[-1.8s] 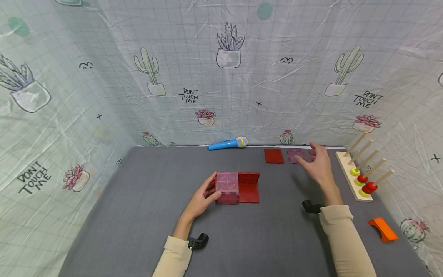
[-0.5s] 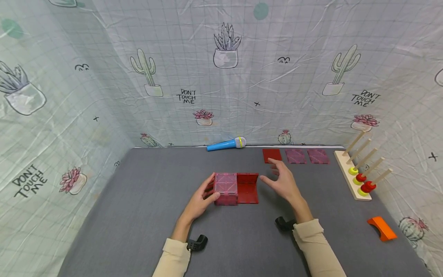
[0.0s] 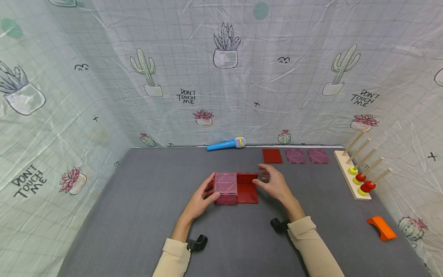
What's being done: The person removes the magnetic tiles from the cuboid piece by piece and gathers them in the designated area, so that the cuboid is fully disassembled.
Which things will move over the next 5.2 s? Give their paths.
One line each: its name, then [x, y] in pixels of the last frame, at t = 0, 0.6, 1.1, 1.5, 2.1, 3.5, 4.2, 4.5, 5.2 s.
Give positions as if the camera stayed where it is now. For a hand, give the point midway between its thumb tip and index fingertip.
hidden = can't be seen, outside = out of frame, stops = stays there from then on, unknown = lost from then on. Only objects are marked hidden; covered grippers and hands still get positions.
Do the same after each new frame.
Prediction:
red square magnetic tile: [247, 178] [247, 178] [247, 178] [248, 178] [247, 178] [253, 172] [264, 169] [270, 170] [277, 175]
right hand: [255, 174] [252, 179] [252, 180] [252, 180] [251, 180] [257, 174] [271, 169] [277, 168] [285, 173]

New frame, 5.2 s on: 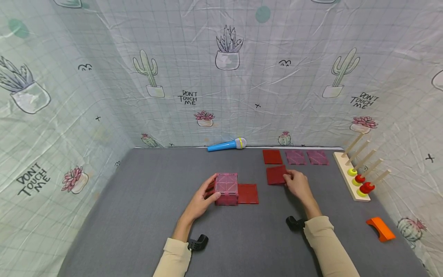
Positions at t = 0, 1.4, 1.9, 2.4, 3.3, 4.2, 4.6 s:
right hand: [285, 173] [283, 178] [283, 173] [275, 174] [256, 185] [249, 193] [249, 193]

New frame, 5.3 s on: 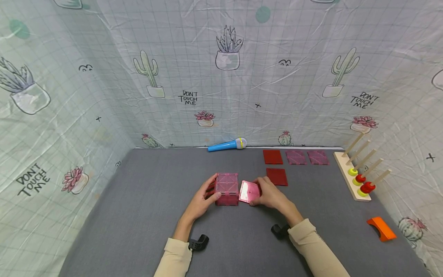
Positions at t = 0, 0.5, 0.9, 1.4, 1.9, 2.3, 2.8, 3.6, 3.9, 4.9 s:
red square magnetic tile: [250, 192] [252, 195] [253, 196] [258, 195] [267, 187] [277, 180] [294, 177] [304, 176] stops
right hand: [251, 194] [255, 192] [258, 192] [262, 192] [273, 189] [284, 183] [299, 179] [309, 178] [308, 178] [309, 183]

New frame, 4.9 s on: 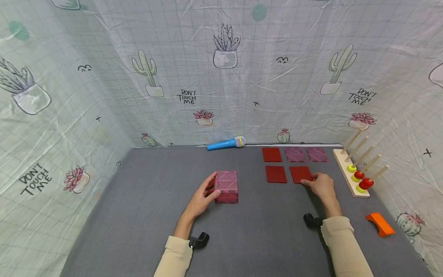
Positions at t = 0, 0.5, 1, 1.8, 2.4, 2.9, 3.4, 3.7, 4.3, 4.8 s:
right hand: [308, 180] [308, 178] [303, 167] [277, 165] [255, 170] [241, 176] [234, 180] stops

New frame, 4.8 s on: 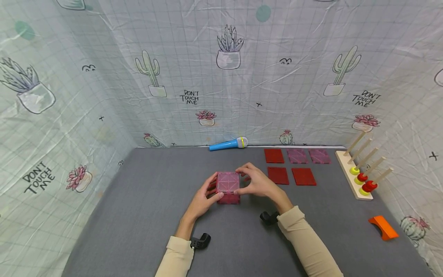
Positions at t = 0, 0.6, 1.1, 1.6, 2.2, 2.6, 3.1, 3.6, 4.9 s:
translucent purple square magnetic tile: [228, 182] [228, 182] [230, 181] [230, 181] [230, 180] [229, 180] [230, 180] [233, 174] [268, 165]
right hand: [233, 182] [234, 182] [235, 182] [235, 182] [236, 181] [236, 180] [236, 179] [243, 171] [279, 170]

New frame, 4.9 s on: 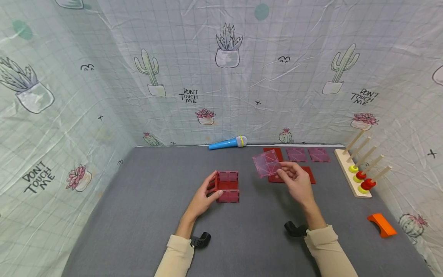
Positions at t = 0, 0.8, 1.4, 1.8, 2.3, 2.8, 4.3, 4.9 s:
translucent purple square magnetic tile: [267, 164] [300, 161] [317, 162] [323, 165] [329, 170] [329, 172] [329, 175] [326, 175]
right hand: [278, 169] [311, 166] [327, 168] [335, 169] [342, 172] [341, 174] [336, 185] [339, 172]

